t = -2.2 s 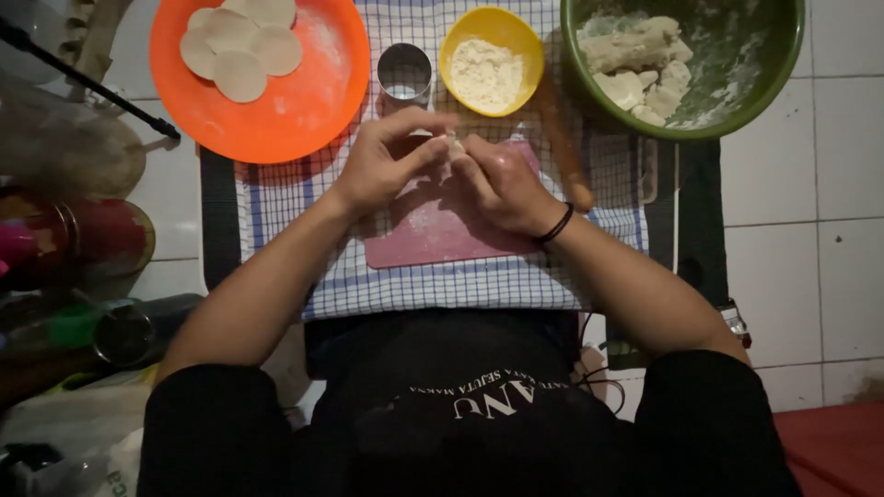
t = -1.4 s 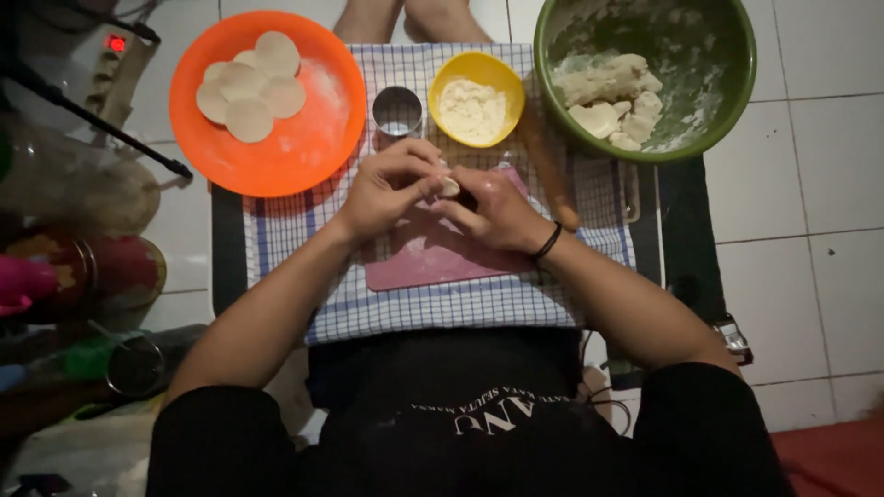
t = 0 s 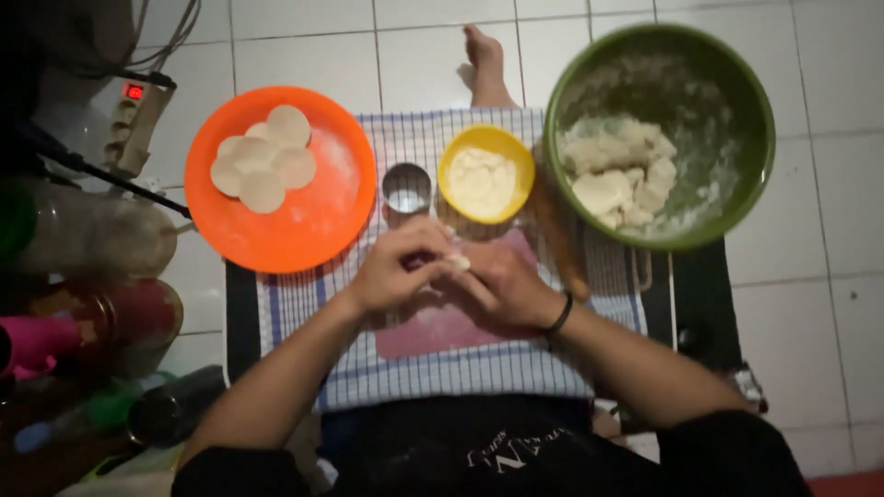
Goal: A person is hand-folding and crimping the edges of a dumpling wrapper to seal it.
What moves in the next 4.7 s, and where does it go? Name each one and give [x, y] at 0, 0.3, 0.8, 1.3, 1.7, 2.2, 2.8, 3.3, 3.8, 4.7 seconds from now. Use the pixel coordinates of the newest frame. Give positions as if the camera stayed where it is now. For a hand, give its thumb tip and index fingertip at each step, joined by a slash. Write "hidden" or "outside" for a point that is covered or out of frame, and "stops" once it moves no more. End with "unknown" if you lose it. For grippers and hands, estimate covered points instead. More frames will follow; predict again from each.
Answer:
right hand: [448, 272]/[450, 278] [436, 269]/[449, 277] [431, 253]/[446, 264] [449, 273]/[457, 281] [455, 276]/[466, 284] [455, 281]/[463, 283] [454, 285]/[468, 291] [458, 283]/[466, 289] [453, 283]/[463, 288] [452, 290]/[469, 293]

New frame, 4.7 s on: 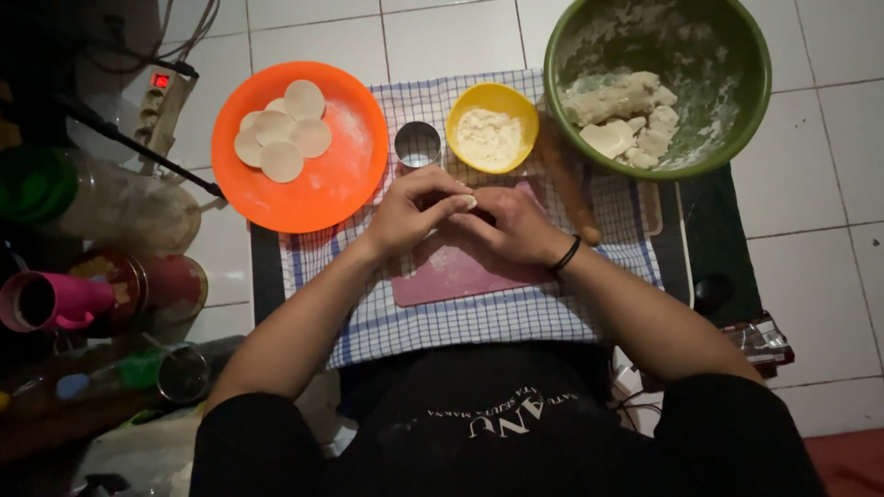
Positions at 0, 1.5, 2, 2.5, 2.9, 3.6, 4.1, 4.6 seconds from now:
left hand: [467, 205]/[470, 193] [462, 204]/[464, 197] [461, 193]/[467, 177] [466, 195]/[472, 183] [463, 196]/[468, 174] [465, 195]/[469, 185] stops

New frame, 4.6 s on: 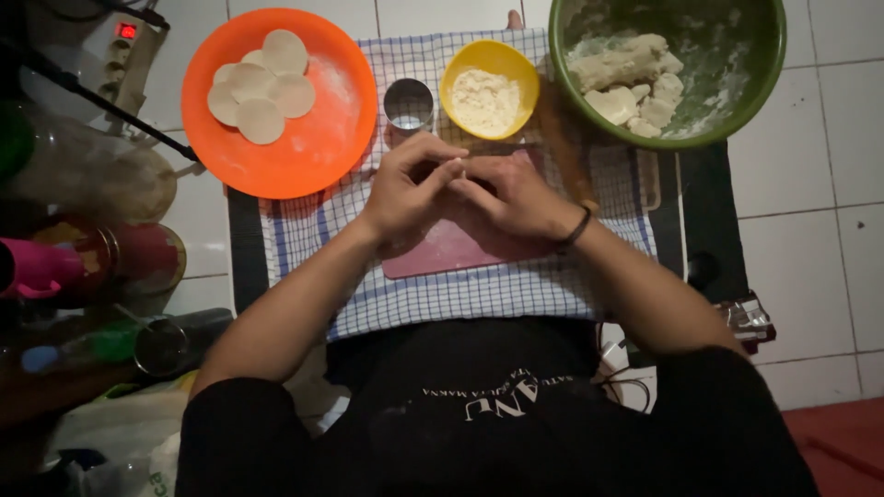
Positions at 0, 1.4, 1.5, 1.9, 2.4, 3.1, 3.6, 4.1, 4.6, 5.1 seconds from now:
small piece of white dough: [461, 167] [470, 196] [470, 197] [473, 191] [472, 189] [477, 179] [469, 162] [461, 161] [472, 154] [470, 162]
left hand: [467, 169]/[472, 155] [464, 191]/[471, 187] [464, 192]/[472, 188] [470, 196]/[472, 189] [466, 181]/[471, 184] [468, 186]/[477, 170] [461, 166]/[459, 173] [453, 147]/[460, 135] [468, 166]/[472, 148] [463, 164]/[467, 152]
right hand: [455, 186]/[462, 194] [483, 206]/[481, 195] [480, 205]/[482, 196] [478, 202]/[480, 190] [478, 200]/[483, 190] [477, 190]/[473, 179] [469, 166]/[460, 172] [475, 161]/[466, 174] [478, 162]/[475, 166] [469, 165]/[471, 171]

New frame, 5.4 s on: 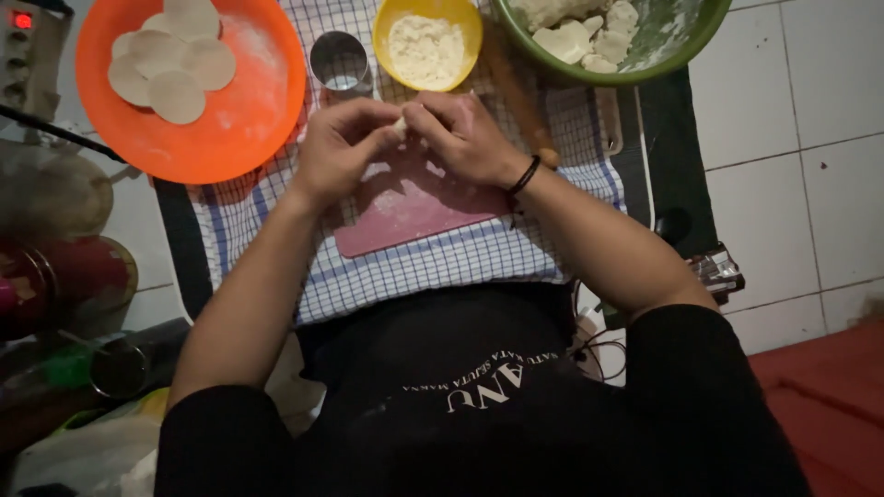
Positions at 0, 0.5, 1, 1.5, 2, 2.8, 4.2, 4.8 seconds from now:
small piece of white dough: [401, 126] [392, 131] [388, 120] [382, 121] [390, 110] [372, 116] [386, 126] [394, 120]
left hand: [396, 137]/[403, 119] [415, 156]/[414, 118] [405, 135]/[403, 114] [401, 125]/[399, 114] [401, 125]/[403, 109] [386, 113]/[382, 122] [392, 125]/[392, 123] [385, 116]/[397, 128]
right hand: [409, 114]/[410, 138] [401, 121]/[418, 144] [399, 116]/[404, 133] [398, 139]/[394, 139] [395, 139]/[401, 146] [388, 162]/[400, 142] [395, 167]/[381, 106] [397, 150]/[379, 100]

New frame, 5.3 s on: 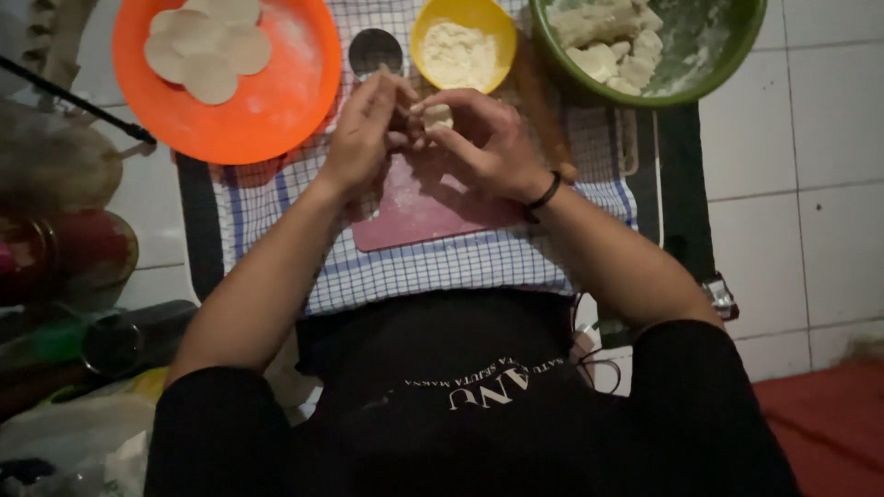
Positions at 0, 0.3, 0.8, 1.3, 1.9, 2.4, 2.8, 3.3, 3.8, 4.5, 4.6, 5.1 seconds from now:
small piece of white dough: [437, 117] [430, 128] [441, 130] [431, 132] [435, 121] [437, 119] [440, 120] [440, 116] [446, 118] [440, 120] [439, 118] [435, 94]
left hand: [387, 84]/[413, 98] [389, 82]/[427, 98] [406, 88]/[435, 104] [403, 88]/[432, 105] [447, 136]/[423, 148] [447, 136]/[438, 143] [440, 133]/[438, 147] [429, 115]/[433, 141] [438, 122]/[433, 153] [420, 98]/[428, 150] [421, 104]/[434, 131] [425, 104]/[434, 133]
right hand: [433, 138]/[425, 107] [434, 132]/[414, 122] [439, 130]/[427, 144] [430, 130]/[418, 139] [440, 124]/[431, 91] [442, 120]/[434, 100] [446, 112]/[441, 126] [439, 116]/[448, 151] [446, 115]/[441, 147] [464, 101]/[433, 139] [460, 111]/[449, 141] [433, 113]/[432, 133]

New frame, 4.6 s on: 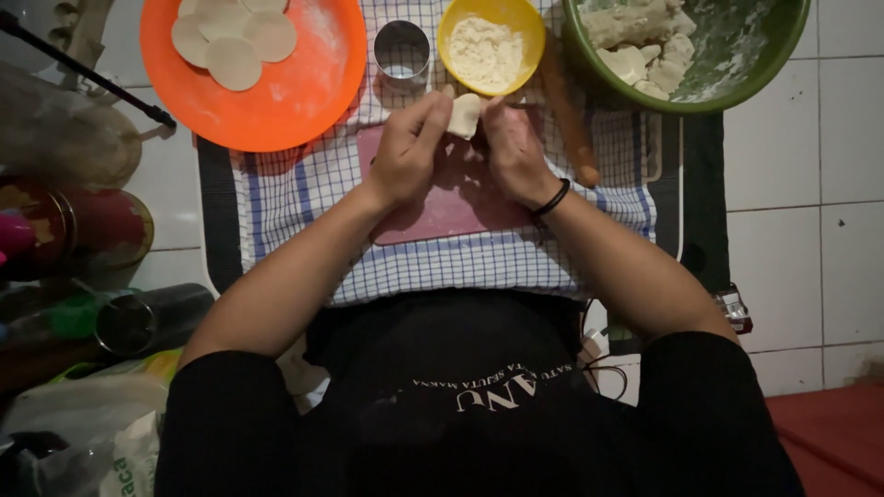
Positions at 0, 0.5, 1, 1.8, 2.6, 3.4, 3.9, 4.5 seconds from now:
small piece of white dough: [464, 116] [463, 92] [461, 103] [459, 106] [450, 125] [451, 115] stops
left hand: [448, 101]/[459, 129] [454, 101]/[460, 131] [450, 99]/[449, 132] [457, 107]/[452, 141] [451, 99]/[439, 144] [475, 133]/[450, 153] [462, 114]/[457, 148] [461, 120]/[448, 148]
right hand: [486, 110]/[472, 139] [459, 111]/[457, 131] [462, 117]/[470, 145] [461, 114]/[469, 151] [461, 121]/[458, 154] [467, 107]/[469, 140] [469, 107]/[460, 139] [463, 109]/[462, 143]

